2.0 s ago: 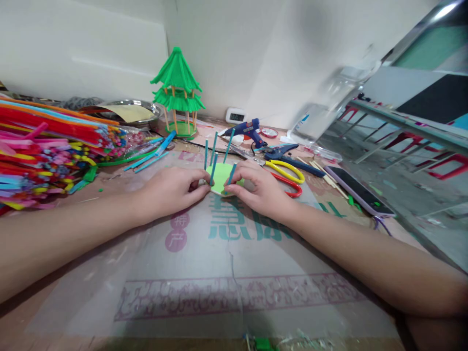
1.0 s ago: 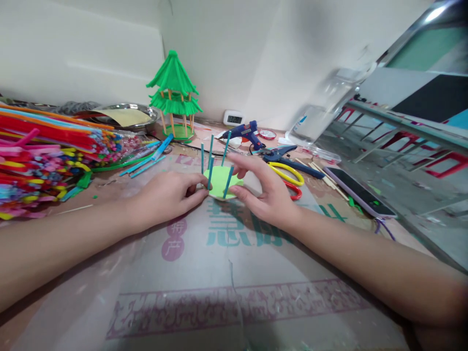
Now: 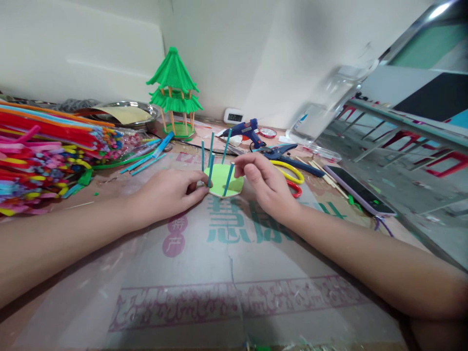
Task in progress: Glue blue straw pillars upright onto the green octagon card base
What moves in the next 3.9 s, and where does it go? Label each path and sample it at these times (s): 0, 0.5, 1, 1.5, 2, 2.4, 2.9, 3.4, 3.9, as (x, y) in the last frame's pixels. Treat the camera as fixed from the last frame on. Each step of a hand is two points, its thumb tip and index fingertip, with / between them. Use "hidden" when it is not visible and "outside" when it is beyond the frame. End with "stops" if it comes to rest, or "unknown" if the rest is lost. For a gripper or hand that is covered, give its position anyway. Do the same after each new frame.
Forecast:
right hand: (240, 166)/(233, 166) (245, 159)/(240, 145) (225, 163)/(224, 157) (277, 116)/(269, 140) (321, 89)/(326, 92) (256, 140)/(259, 164) (220, 186)/(223, 184) (223, 184)/(228, 189) (228, 180)/(230, 144)

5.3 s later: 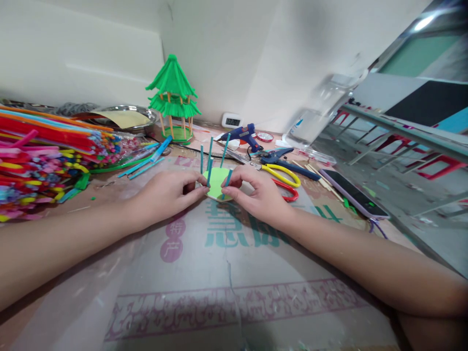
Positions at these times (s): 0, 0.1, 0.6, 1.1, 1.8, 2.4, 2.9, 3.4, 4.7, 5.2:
right hand: (221, 188)/(230, 192) (221, 188)/(229, 193) (222, 190)/(229, 194) (221, 192)/(228, 195) (220, 190)/(226, 194) (219, 193)/(226, 195) (228, 189)/(221, 164) (236, 173)/(228, 165) (249, 186)/(243, 194) (244, 177)/(238, 179)

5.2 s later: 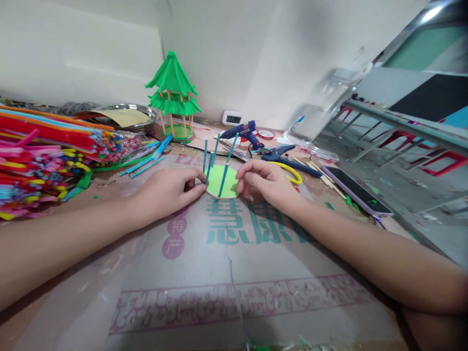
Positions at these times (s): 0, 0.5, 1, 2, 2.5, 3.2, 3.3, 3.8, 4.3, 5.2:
right hand: (245, 175)/(240, 176) (244, 171)/(259, 172) (233, 170)/(228, 173) (222, 186)/(226, 185) (222, 188)/(224, 190) (221, 192)/(227, 195) (221, 192)/(227, 195) (224, 187)/(220, 161) (231, 188)/(223, 160) (222, 190)/(225, 191)

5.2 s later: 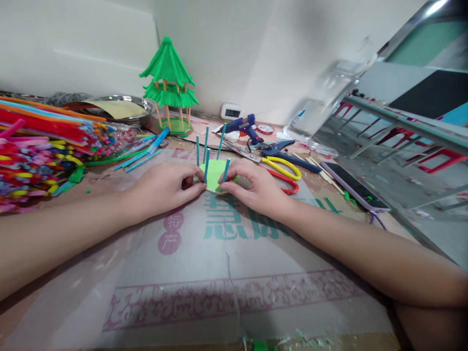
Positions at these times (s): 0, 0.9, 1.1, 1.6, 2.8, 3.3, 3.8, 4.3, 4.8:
left hand: (203, 186)/(195, 190) (200, 176)/(192, 178) (209, 184)/(205, 181) (205, 182)/(189, 189) (195, 163)/(193, 163) (191, 161)/(189, 155) (204, 175)/(198, 180) (162, 157)/(166, 157) (146, 163)/(137, 167)
right hand: (219, 185)/(223, 187) (225, 171)/(221, 168) (226, 172)/(222, 171) (224, 171)/(220, 172) (227, 170)/(224, 169) stops

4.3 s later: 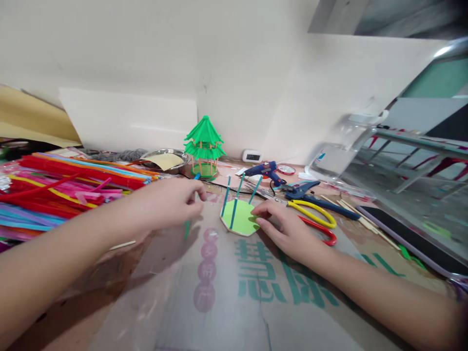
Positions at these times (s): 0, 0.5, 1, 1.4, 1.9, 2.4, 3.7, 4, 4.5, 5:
green octagon card base with blue straw pillars: (240, 217) (240, 218) (245, 218) (245, 218) (243, 219) (244, 223) stops
short blue straw: hidden hidden (247, 228) (267, 238) (274, 231) (271, 219) (276, 217) (277, 217) (279, 225) (274, 230)
left hand: (198, 205)/(200, 204) (182, 206)/(175, 211) (228, 231)/(227, 238) (232, 217)/(217, 236) (227, 211)/(227, 217) (231, 222)/(228, 228) (236, 231)/(233, 232) stops
right hand: (258, 218)/(253, 217) (257, 219)/(253, 218) (260, 237)/(258, 223) (267, 224)/(261, 241) (270, 209)/(268, 230) (267, 211)/(270, 230) (264, 214)/(260, 221) (263, 217)/(258, 220) (253, 232)/(249, 221) (253, 236)/(252, 239)

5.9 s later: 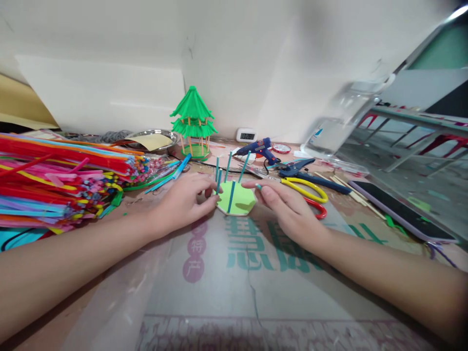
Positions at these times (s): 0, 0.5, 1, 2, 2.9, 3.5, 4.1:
short blue straw: (260, 190) (266, 196) (260, 206) (272, 209) (261, 205) (263, 202) (257, 199)
left hand: (218, 195)/(212, 200) (224, 201)/(219, 203) (228, 207)/(222, 209) (228, 207)/(221, 208) (227, 207)/(219, 209) (221, 194)/(216, 198) (226, 208)/(224, 206)
right hand: (260, 186)/(242, 189) (246, 203)/(239, 194) (242, 211)/(247, 217) (249, 211)/(243, 184) (243, 210)/(248, 214) (246, 205)/(241, 199) (247, 203)/(246, 208)

